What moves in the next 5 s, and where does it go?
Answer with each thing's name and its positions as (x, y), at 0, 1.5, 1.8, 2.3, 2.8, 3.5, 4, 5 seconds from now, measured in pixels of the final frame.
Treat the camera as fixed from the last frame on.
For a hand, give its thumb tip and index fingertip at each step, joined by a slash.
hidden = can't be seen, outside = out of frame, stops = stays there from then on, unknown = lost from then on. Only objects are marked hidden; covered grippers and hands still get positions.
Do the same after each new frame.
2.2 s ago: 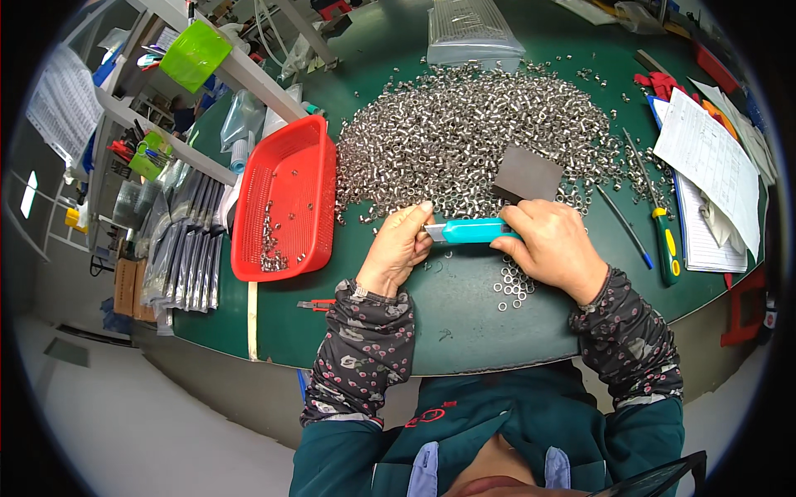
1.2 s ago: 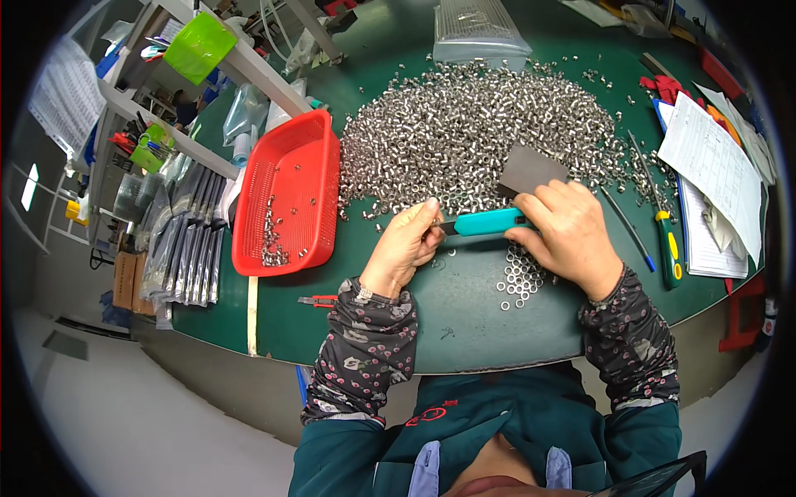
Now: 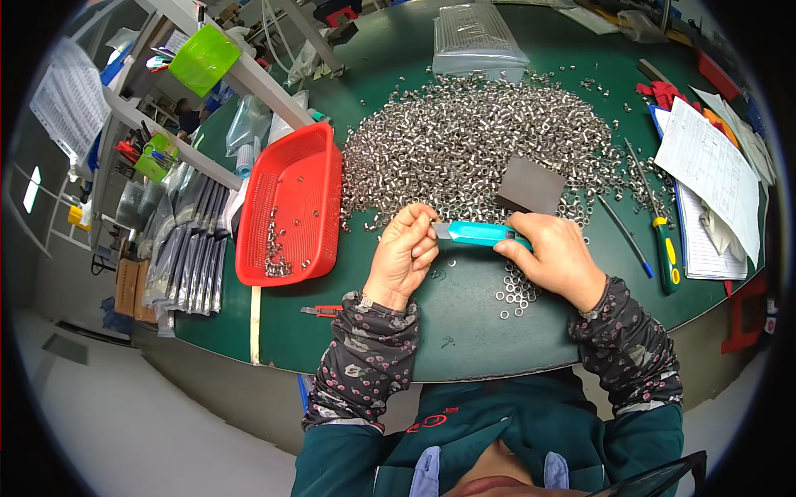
teal utility knife: (486, 234) (516, 200) (480, 259) (474, 278) (520, 185) (531, 185) (530, 183) (506, 215)
dark grey sanding block: (530, 186) (524, 173) (479, 217) (472, 233) (532, 170) (533, 171) (533, 169) (536, 179)
handful of small metal rings: (432, 224) (427, 222) (429, 223) (433, 226) (437, 229) (434, 229) (444, 240) (428, 236)
left hand: (418, 215)/(428, 215) (415, 204)/(432, 220) (432, 210)/(454, 219) (441, 208)/(458, 217) (431, 211)/(440, 237) (421, 207)/(440, 224) (439, 216)/(452, 226) (427, 222)/(433, 220)
right hand: (498, 248)/(517, 237) (529, 218)/(535, 167) (504, 266)/(478, 217) (495, 272)/(480, 223) (527, 205)/(539, 167) (546, 199)/(547, 172) (547, 196)/(544, 174) (521, 234)/(530, 210)

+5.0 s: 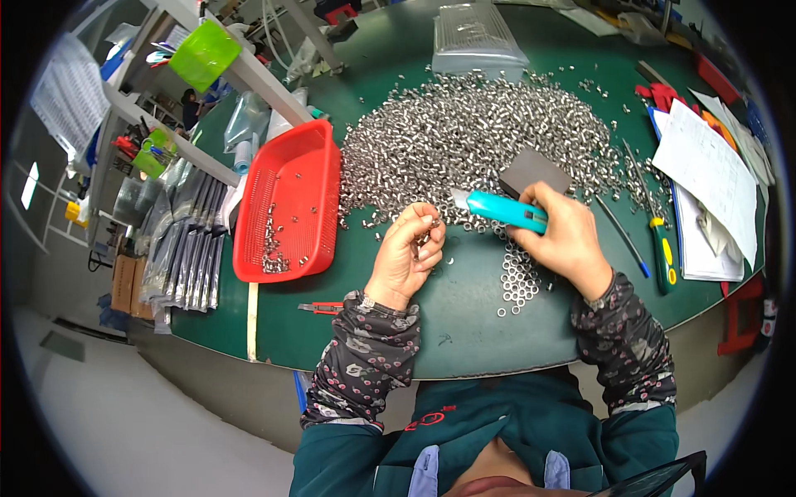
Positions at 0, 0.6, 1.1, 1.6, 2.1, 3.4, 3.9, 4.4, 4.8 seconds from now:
teal utility knife: (504, 211) (487, 225) (484, 226) (485, 225) (484, 225) (486, 234) (489, 222) (484, 227) (483, 225)
handful of small metal rings: (427, 231) (430, 214) (430, 217) (429, 217) (430, 219) (437, 247) (431, 214) stops
left hand: (425, 217)/(431, 216) (418, 206)/(430, 204) (415, 205)/(431, 206) (416, 204)/(431, 210) (418, 203)/(430, 213) (443, 227)/(434, 245) (414, 204)/(428, 208) stops
right hand: (519, 231)/(528, 207) (503, 241)/(510, 224) (501, 243)/(508, 226) (503, 242)/(510, 220) (506, 241)/(510, 216) (515, 240)/(515, 218) (509, 239)/(513, 213) (499, 245)/(507, 231) (503, 242)/(507, 216)

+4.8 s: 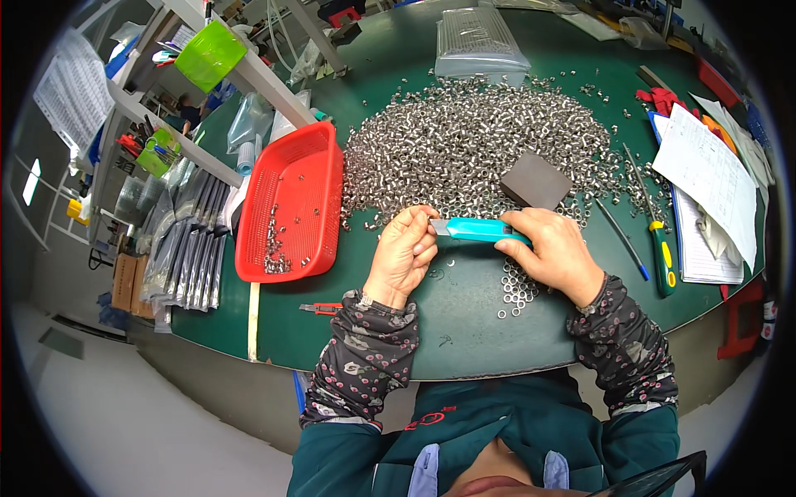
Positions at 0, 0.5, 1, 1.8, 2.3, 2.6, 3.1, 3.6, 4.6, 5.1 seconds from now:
teal utility knife: (484, 230) (487, 224) (525, 188) (477, 283) (498, 242) (478, 277) (527, 177) (526, 182) (498, 227) (490, 235)
dark grey sanding block: (535, 183) (535, 183) (535, 183) (468, 237) (482, 207) (469, 231) (532, 170) (531, 170) (536, 178) (536, 178)
handful of small metal rings: (429, 221) (432, 220) (428, 216) (438, 224) (446, 229) (440, 229) (432, 228) (431, 228) (434, 217) (435, 218)
left hand: (416, 213)/(429, 212) (420, 212)/(434, 214) (415, 208)/(428, 213) (432, 199)/(454, 214) (445, 189)/(470, 202) (427, 200)/(453, 204) (417, 205)/(437, 224) (415, 206)/(434, 218) (422, 211)/(432, 212) (425, 212)/(429, 212)
right hand: (503, 247)/(507, 221) (505, 239)/(515, 216) (535, 204)/(550, 160) (491, 274)/(477, 224) (503, 246)/(497, 200) (490, 269)/(477, 223) (531, 193)/(547, 160) (529, 197)/(542, 172) (506, 249)/(517, 228) (501, 255)/(508, 237)

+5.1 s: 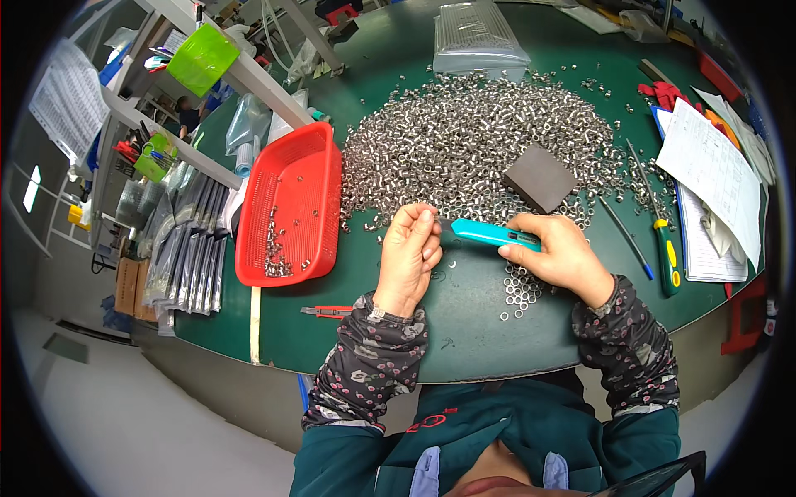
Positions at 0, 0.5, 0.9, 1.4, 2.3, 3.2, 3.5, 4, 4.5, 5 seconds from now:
teal utility knife: (491, 235) (496, 214) (498, 212) (493, 218) (484, 235) (489, 224) (490, 226) (511, 188) (526, 165) (516, 170)
handful of small metal rings: (435, 219) (426, 215) (424, 213) (422, 222) (421, 228) (420, 230) (421, 231) (359, 222) (304, 215) (259, 210)
left hand: (425, 212)/(430, 212) (412, 210)/(422, 211) (411, 209)/(428, 205) (407, 208)/(424, 208) (403, 206)/(424, 220) (405, 205)/(427, 227) (406, 205)/(427, 227) (435, 219)/(438, 220) (449, 223)/(441, 225) (252, 189)/(254, 178)
right hand: (503, 255)/(510, 237) (511, 234)/(522, 210) (511, 234)/(523, 210) (508, 239)/(518, 217) (503, 252)/(511, 229) (505, 245)/(513, 225) (504, 245)/(514, 226) (517, 212)/(528, 196) (530, 191)/(539, 179) (523, 194)/(532, 184)

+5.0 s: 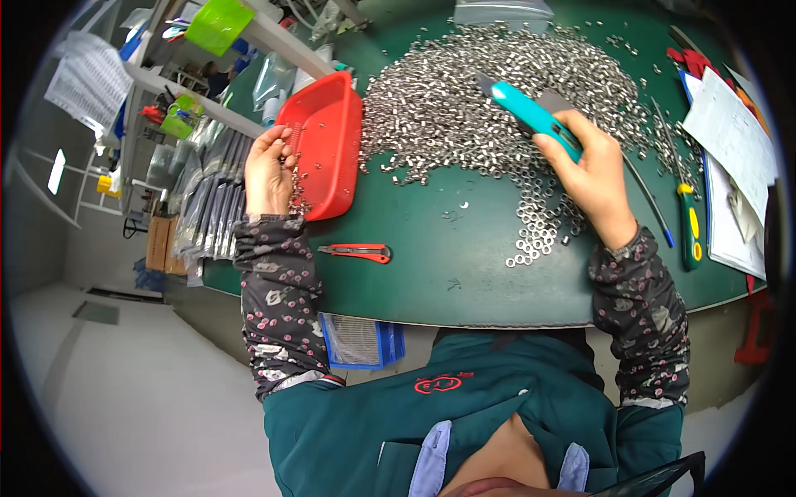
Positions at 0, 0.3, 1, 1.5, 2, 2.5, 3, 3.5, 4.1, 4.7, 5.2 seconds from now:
teal utility knife: (532, 116) (543, 126) (539, 120) (539, 124) (534, 125) (530, 128) (530, 128) (531, 130) (531, 131) (528, 128) (507, 160)
small red utility knife: (357, 251) (357, 251) (357, 251) (357, 251) (357, 251) (357, 251) (357, 251) (363, 251) (448, 281) (357, 232) (357, 236)
left hand: (277, 136)/(279, 126) (286, 127)/(294, 125) (419, 286)/(421, 241) (456, 291)/(459, 229) (474, 279)/(473, 215) (446, 238)/(449, 200) (404, 219)/(411, 199) (339, 254)/(350, 223) (424, 294)/(440, 273) (346, 249)/(348, 228) (361, 247)/(352, 246)
right hand: (539, 139)/(551, 132) (547, 147)/(559, 138) (543, 142)/(556, 135) (541, 147)/(554, 138) (538, 150)/(551, 138) (536, 152)/(549, 138) (535, 153)/(548, 139) (537, 153)/(549, 143) (538, 154)/(549, 143) (533, 152)/(546, 140) (522, 180)/(534, 160)

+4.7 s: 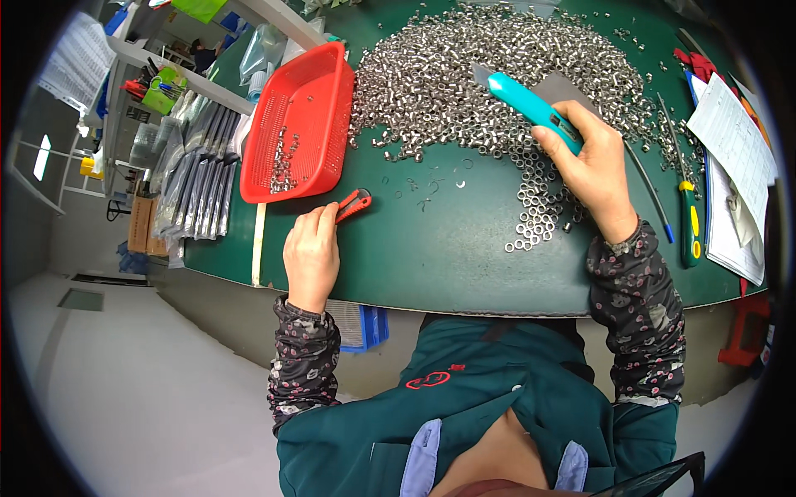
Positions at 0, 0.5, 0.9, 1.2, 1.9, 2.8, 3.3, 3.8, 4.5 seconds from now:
teal utility knife: (531, 107) (508, 138) (502, 132) (506, 158) (509, 152) (443, 186) (440, 166) (447, 156) (459, 175)
small red utility knife: (343, 210) (345, 214) (332, 223) stops
left hand: (330, 229)/(334, 206) (347, 227)/(338, 225) (380, 188)/(381, 151) (443, 143)/(437, 119) (417, 148)/(414, 137) (426, 200)/(459, 163) (417, 166)/(438, 134) (432, 155)/(446, 126) (444, 182)/(465, 134)
right hand: (535, 132)/(549, 121) (523, 160)/(537, 141) (522, 151)/(507, 167) (514, 158)/(490, 180) (516, 159)/(503, 186) (516, 249)/(528, 173) unknown

